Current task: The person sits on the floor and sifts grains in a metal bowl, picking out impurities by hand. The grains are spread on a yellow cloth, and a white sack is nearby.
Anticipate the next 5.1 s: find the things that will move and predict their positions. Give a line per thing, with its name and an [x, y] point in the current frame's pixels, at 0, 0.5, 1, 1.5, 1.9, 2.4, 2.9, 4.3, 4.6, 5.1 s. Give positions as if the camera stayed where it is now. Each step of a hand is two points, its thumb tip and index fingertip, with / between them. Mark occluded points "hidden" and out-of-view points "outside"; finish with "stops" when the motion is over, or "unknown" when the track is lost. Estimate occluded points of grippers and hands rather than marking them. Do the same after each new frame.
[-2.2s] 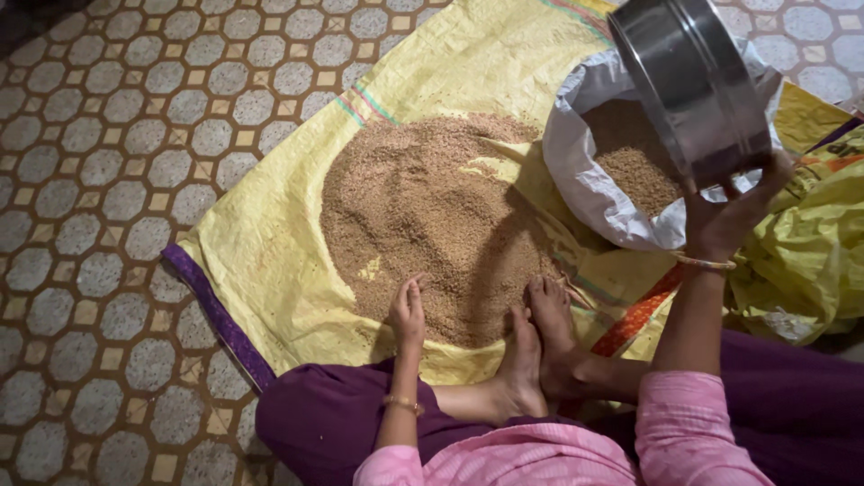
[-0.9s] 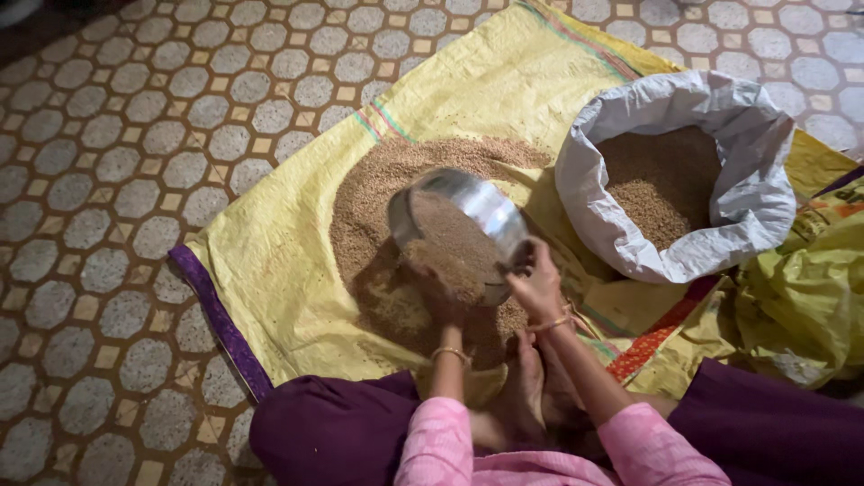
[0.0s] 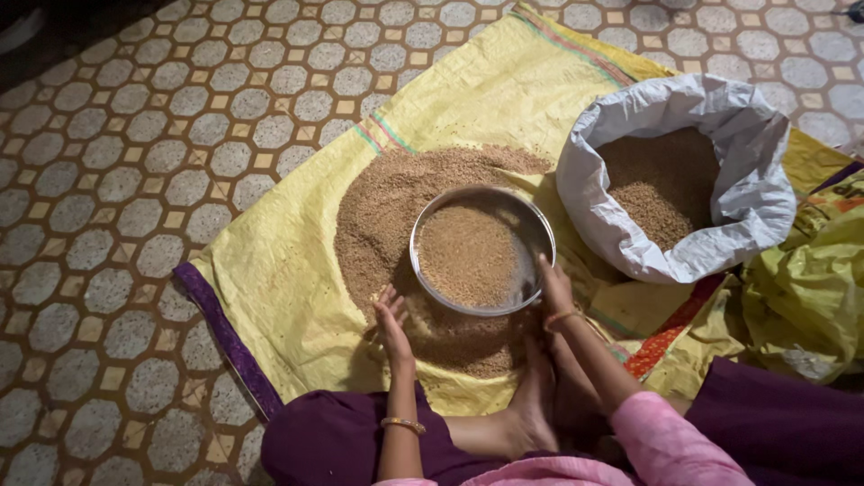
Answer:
round metal sieve bowl: [482, 251] [486, 248] [470, 282] [484, 239] [479, 278] [477, 302] [480, 306] stops
left hand: [373, 303]/[387, 285] [365, 304]/[378, 288] [359, 309]/[377, 294] [363, 309]/[378, 295] [374, 306]/[393, 294] [403, 305]/[398, 295] [416, 308]/[401, 291] [428, 317]/[410, 280] [422, 316]/[405, 280] [421, 322]/[404, 283]
right hand: [543, 256]/[533, 262] [548, 249]/[537, 257] [539, 254]/[530, 264] [546, 243]/[533, 254] [545, 250]/[537, 257] [538, 266]/[527, 268] [538, 269]/[528, 271] [446, 325]/[447, 317] [431, 285]/[429, 278] [429, 300]/[437, 298]

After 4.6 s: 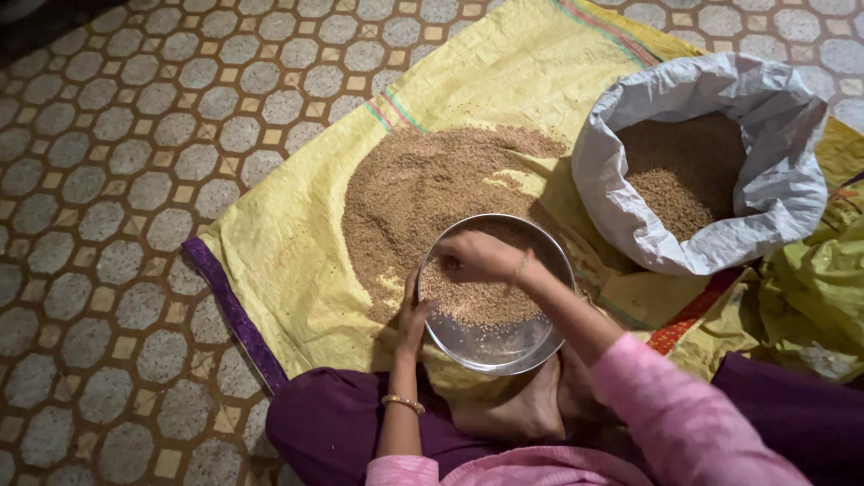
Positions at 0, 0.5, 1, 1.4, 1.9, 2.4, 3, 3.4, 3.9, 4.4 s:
right hand: [444, 270]/[442, 263] [441, 285]/[450, 283] [459, 319]/[459, 311] [459, 322]/[467, 320] [468, 313]/[474, 308] [403, 303]/[396, 289] [472, 330]/[473, 341] [497, 318]/[496, 323] [483, 302]/[471, 304] [471, 309]/[457, 308]

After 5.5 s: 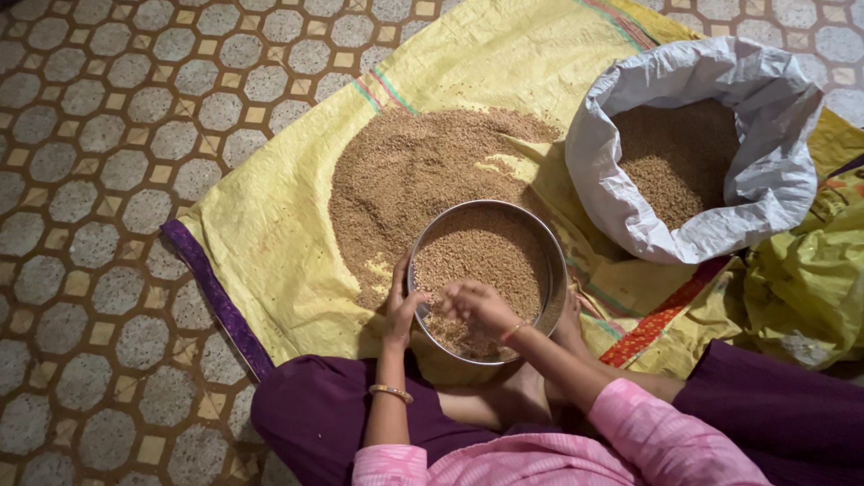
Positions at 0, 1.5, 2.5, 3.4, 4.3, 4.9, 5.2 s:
round metal sieve bowl: [487, 282] [488, 281] [487, 280] [490, 280] [498, 266] [495, 272] [493, 273]
left hand: [427, 296]/[410, 249] [426, 296]/[411, 248] [424, 296]/[409, 248] [427, 291]/[412, 246] [439, 282]/[411, 257] [436, 289]/[415, 249] [435, 290]/[418, 247]
right hand: [453, 293]/[445, 294] [474, 295]/[474, 289] [484, 273]/[485, 276] [457, 310]/[448, 305] [557, 229]/[556, 209] [483, 311]/[479, 307] [480, 326]/[483, 318]

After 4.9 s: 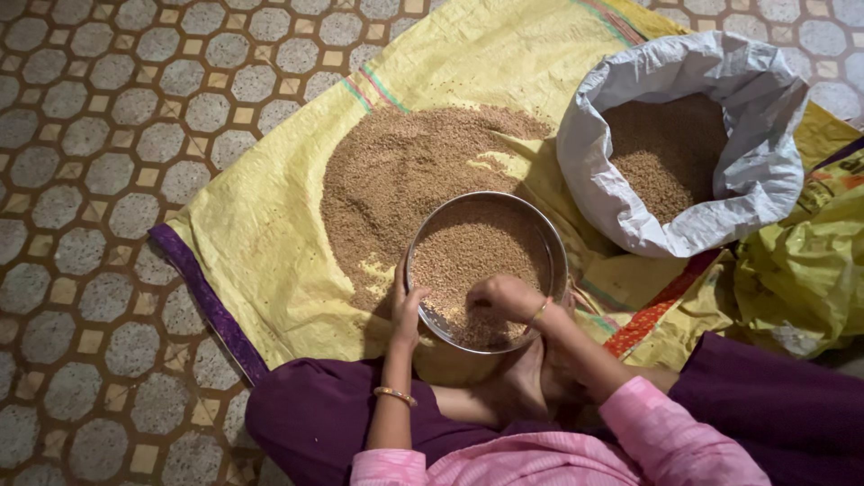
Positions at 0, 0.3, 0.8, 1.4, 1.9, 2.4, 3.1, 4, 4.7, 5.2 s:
right hand: [475, 311]/[471, 307] [473, 325]/[475, 317] [475, 305]/[477, 301] [452, 310]/[443, 301] [460, 288]/[454, 284] [446, 291]/[431, 284] [469, 302]/[462, 309] [489, 287]/[491, 285] [472, 279]/[473, 272] [501, 249]/[502, 240]

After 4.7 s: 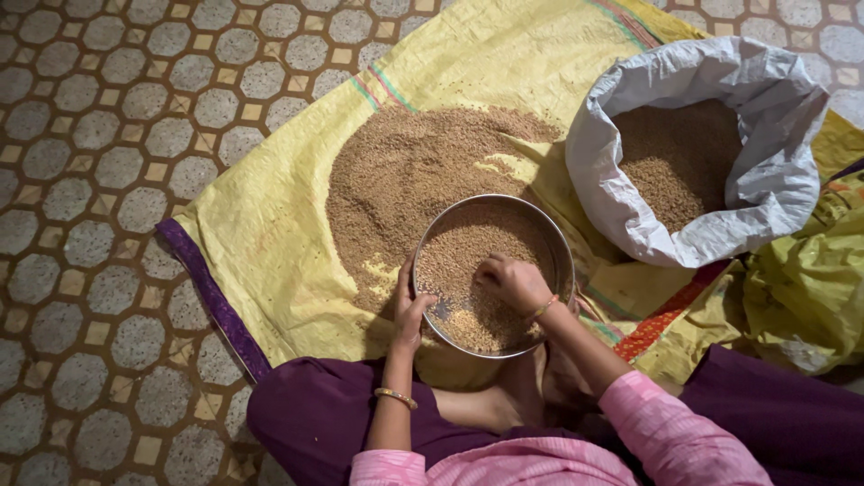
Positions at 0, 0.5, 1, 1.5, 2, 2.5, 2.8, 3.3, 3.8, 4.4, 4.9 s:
left hand: [432, 299]/[416, 252] [431, 298]/[414, 250] [431, 297]/[413, 251] [430, 298]/[413, 250] [429, 297]/[412, 251] [431, 297]/[413, 249] [431, 297]/[414, 250] [432, 295]/[413, 251] [428, 284]/[411, 251] [422, 277]/[412, 249] [433, 288]/[415, 250]
right hand: [480, 281]/[481, 274] [510, 251]/[511, 242] [502, 254]/[504, 244] [502, 254]/[502, 251] [501, 256]/[498, 253] [488, 257]/[501, 272] [464, 276]/[452, 280] [454, 277]/[438, 280] [442, 300]/[437, 312] [444, 305]/[438, 314] [479, 297]/[484, 311]

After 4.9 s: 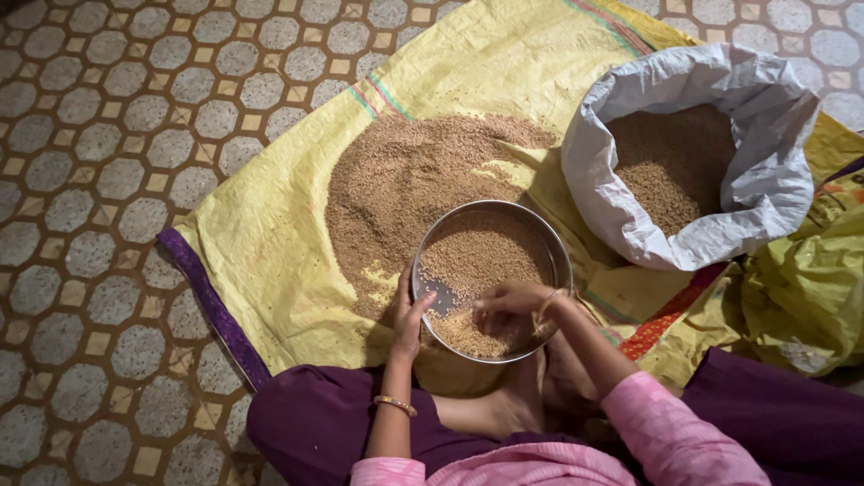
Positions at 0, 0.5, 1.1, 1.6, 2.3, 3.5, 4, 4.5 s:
left hand: [433, 294]/[415, 256] [433, 300]/[413, 255] [432, 301]/[415, 257] [433, 302]/[414, 259] [434, 303]/[417, 259] [428, 280]/[418, 252] [435, 276]/[437, 255] [435, 277]/[430, 260]
right hand: [479, 303]/[484, 317] [491, 300]/[498, 311] [492, 286]/[493, 287] [454, 313]/[465, 304] [522, 281]/[515, 259] [492, 261]/[479, 241] [432, 302]/[429, 271] [476, 289]/[469, 289]

